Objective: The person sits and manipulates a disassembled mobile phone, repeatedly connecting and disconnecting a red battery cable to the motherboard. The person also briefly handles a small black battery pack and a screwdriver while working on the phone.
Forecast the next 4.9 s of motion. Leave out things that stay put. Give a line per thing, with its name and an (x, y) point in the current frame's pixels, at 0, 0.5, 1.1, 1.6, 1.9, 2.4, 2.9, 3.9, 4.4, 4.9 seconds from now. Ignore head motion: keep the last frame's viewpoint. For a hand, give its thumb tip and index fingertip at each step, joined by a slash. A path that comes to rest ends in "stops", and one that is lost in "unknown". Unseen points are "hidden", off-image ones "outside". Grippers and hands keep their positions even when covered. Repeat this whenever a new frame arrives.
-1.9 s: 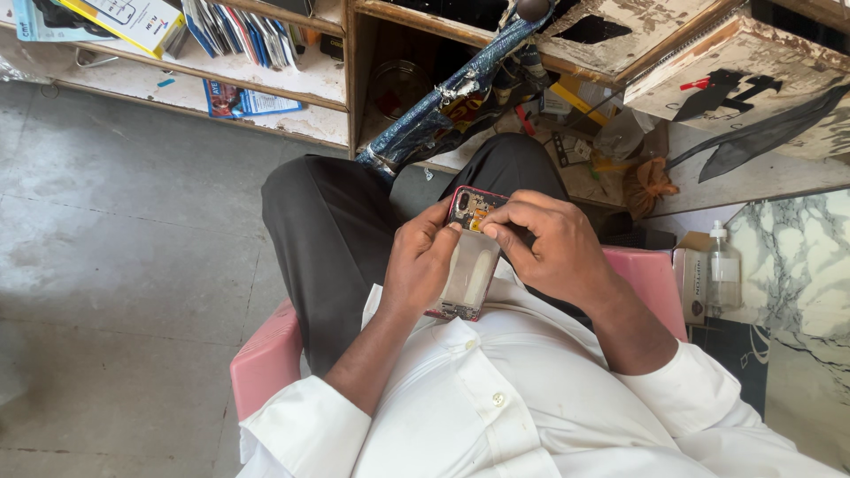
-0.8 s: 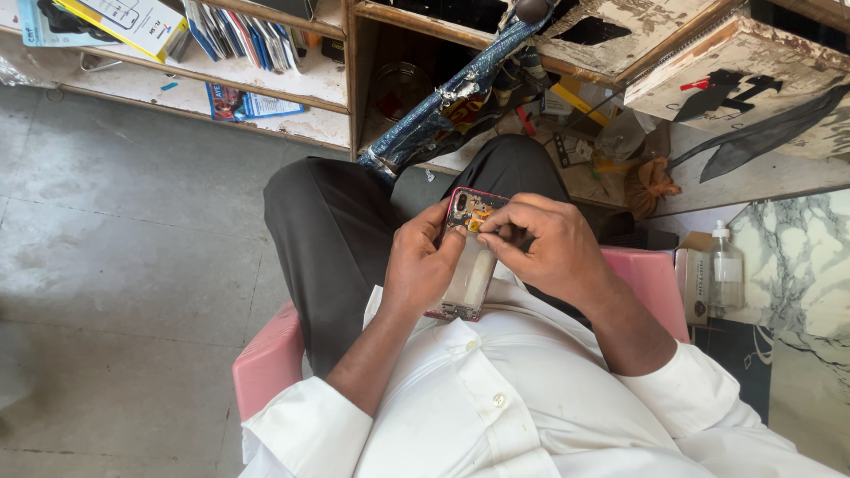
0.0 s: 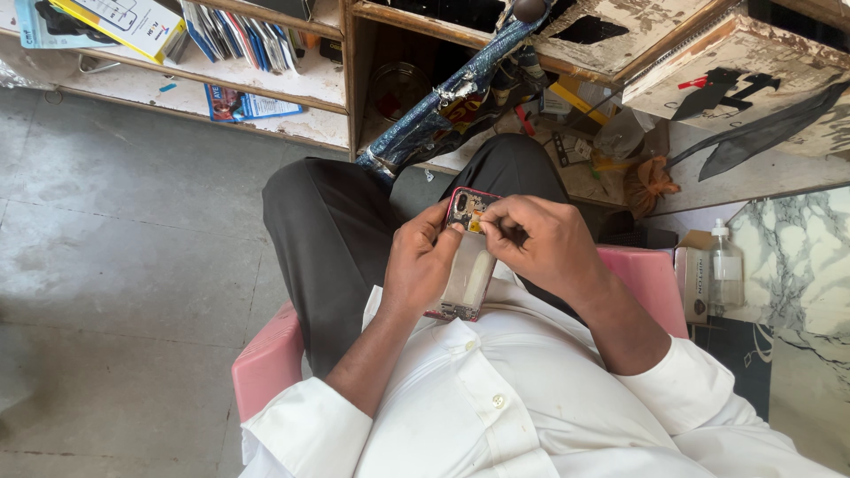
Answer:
left hand: (460, 224)/(468, 200) (459, 214)/(467, 206) (475, 224)/(471, 231) (475, 224)/(473, 227) (477, 222)/(479, 219) (477, 218)/(472, 224) (476, 217)/(474, 202) (481, 220)/(468, 230) (483, 222)/(462, 241) (485, 222)/(469, 241)
right hand: (485, 228)/(492, 219) (501, 213)/(505, 203) (501, 221)/(499, 210) (507, 215)/(500, 202) (512, 219)/(501, 199) (528, 226)/(525, 206) (521, 227)/(524, 209) (519, 221)/(524, 222) (517, 216)/(527, 224) (513, 224)/(515, 202)

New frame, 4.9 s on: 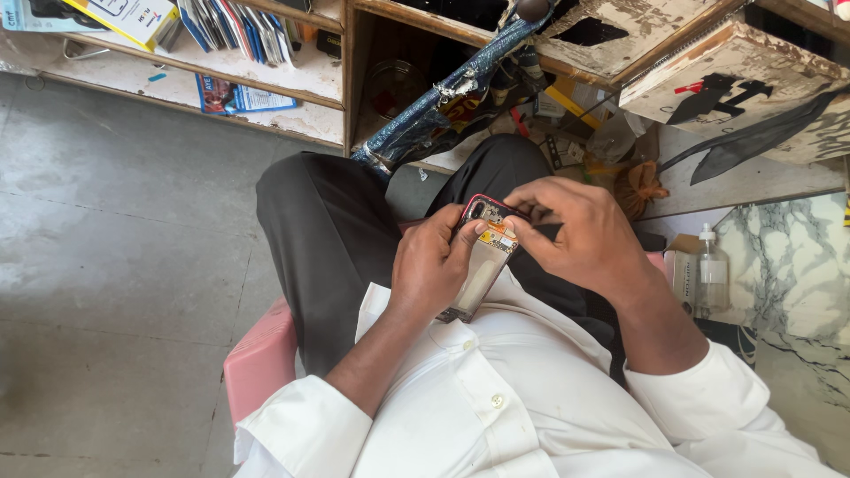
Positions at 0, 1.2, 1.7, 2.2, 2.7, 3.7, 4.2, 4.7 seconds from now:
left hand: (485, 220)/(467, 238) (486, 222)/(472, 235) (489, 224)/(476, 236) (483, 215)/(469, 228) (482, 216)/(479, 221) (490, 232)/(480, 220) (475, 221)/(482, 222) (478, 229)/(480, 230)
right hand: (512, 222)/(515, 200) (506, 227)/(512, 207) (508, 233)/(513, 218) (499, 222)/(484, 216) (523, 218)/(498, 218) (502, 208)/(493, 200) (506, 207)/(498, 204) (498, 218)/(490, 214)

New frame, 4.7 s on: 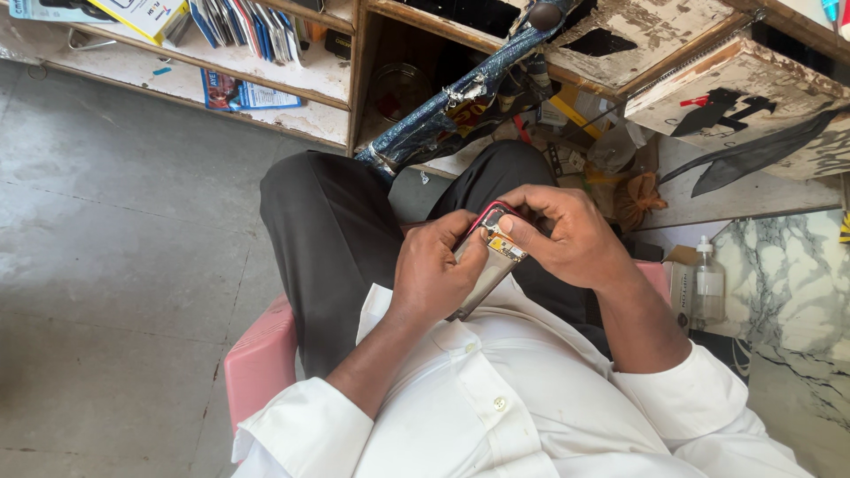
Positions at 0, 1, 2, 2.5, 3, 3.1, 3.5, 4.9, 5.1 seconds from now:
disassembled red phone: (487, 263) (481, 260) (479, 256) (477, 257) (469, 249) (468, 248) (469, 251) (477, 252) (477, 253)
left hand: (483, 233)/(485, 234) (482, 223)/(488, 225) (468, 221)/(472, 229) (478, 230)/(470, 233) (477, 224)/(454, 233) (476, 222)/(456, 231) (476, 226)/(453, 236) (478, 240)/(464, 235) (479, 241)/(466, 233)
right hand: (504, 223)/(496, 219) (498, 217)/(490, 221) (512, 209)/(500, 214) (508, 213)/(495, 208) (507, 215)/(487, 196) (505, 219)/(486, 200) (504, 221)/(486, 203) (491, 231)/(486, 212) (489, 231)/(487, 211)

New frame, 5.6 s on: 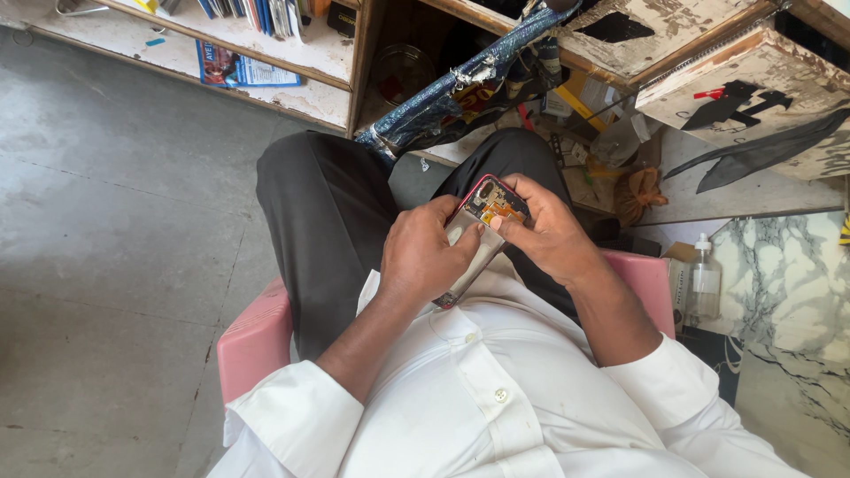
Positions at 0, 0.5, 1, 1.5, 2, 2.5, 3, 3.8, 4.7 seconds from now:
disassembled red phone: (477, 242) (475, 243) (473, 243) (477, 248) (478, 249) (480, 243) (489, 233) stops
left hand: (478, 228)/(464, 216) (481, 226)/(460, 230) (475, 224)/(458, 233) (482, 230)/(464, 239) (484, 231)/(465, 244) (482, 226)/(466, 232) (490, 228)/(472, 234) (487, 220)/(463, 233) (481, 207)/(478, 188)
right hand: (493, 222)/(488, 200) (494, 228)/(484, 199) (492, 230)/(478, 194) (494, 216)/(483, 191) (486, 217)/(485, 209) (488, 213)/(487, 204) (513, 219)/(503, 210) (501, 212)/(496, 206) (517, 198)/(495, 181)

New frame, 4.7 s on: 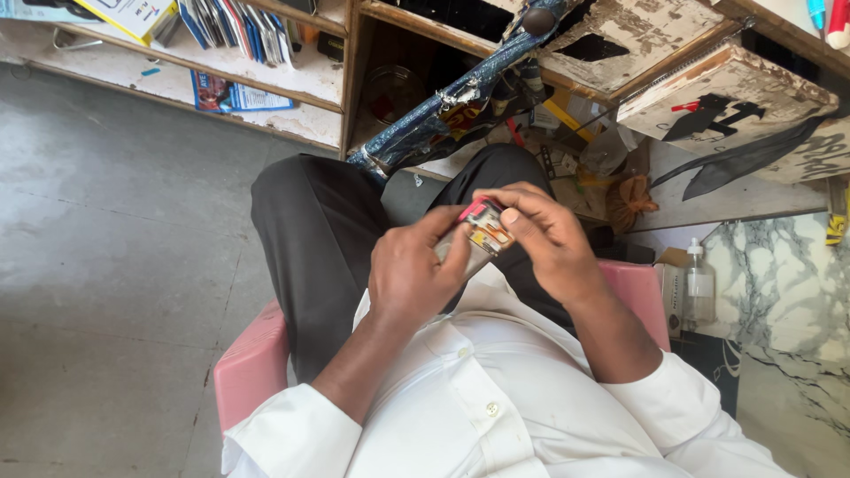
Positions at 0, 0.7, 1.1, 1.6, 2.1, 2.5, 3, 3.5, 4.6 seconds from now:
disassembled red phone: (474, 244) (462, 253) (469, 248) (474, 240) (463, 252) (463, 255) (460, 249) (471, 247) (462, 267)
left hand: (469, 224)/(466, 206) (447, 217)/(454, 221) (448, 221)/(457, 216) (450, 226)/(464, 220) (438, 224)/(447, 216) (439, 230)/(445, 219) (427, 219)/(432, 209) (438, 222)/(443, 210) (455, 224)/(462, 217)
right hand: (504, 214)/(483, 198) (512, 228)/(503, 222) (519, 239)/(517, 228) (510, 249)/(522, 240) (472, 285)/(482, 246) (467, 288)/(470, 244) (482, 247)/(484, 209) (482, 233)/(483, 216) (465, 256)/(456, 236)

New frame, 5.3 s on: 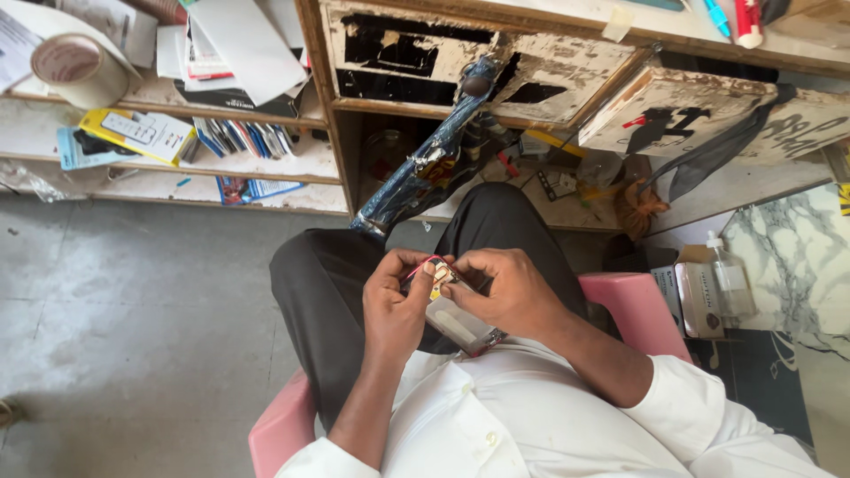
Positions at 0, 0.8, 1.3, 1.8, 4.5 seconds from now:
disassembled red phone: (454, 308) (448, 305) (448, 301) (448, 299) (440, 288)
left hand: (431, 263)/(435, 266) (410, 254)/(416, 254) (412, 251)/(418, 252) (417, 249)/(421, 250) (397, 246)/(404, 245)
right hand: (445, 290)/(451, 281) (481, 86)/(499, 63) outside outside outside

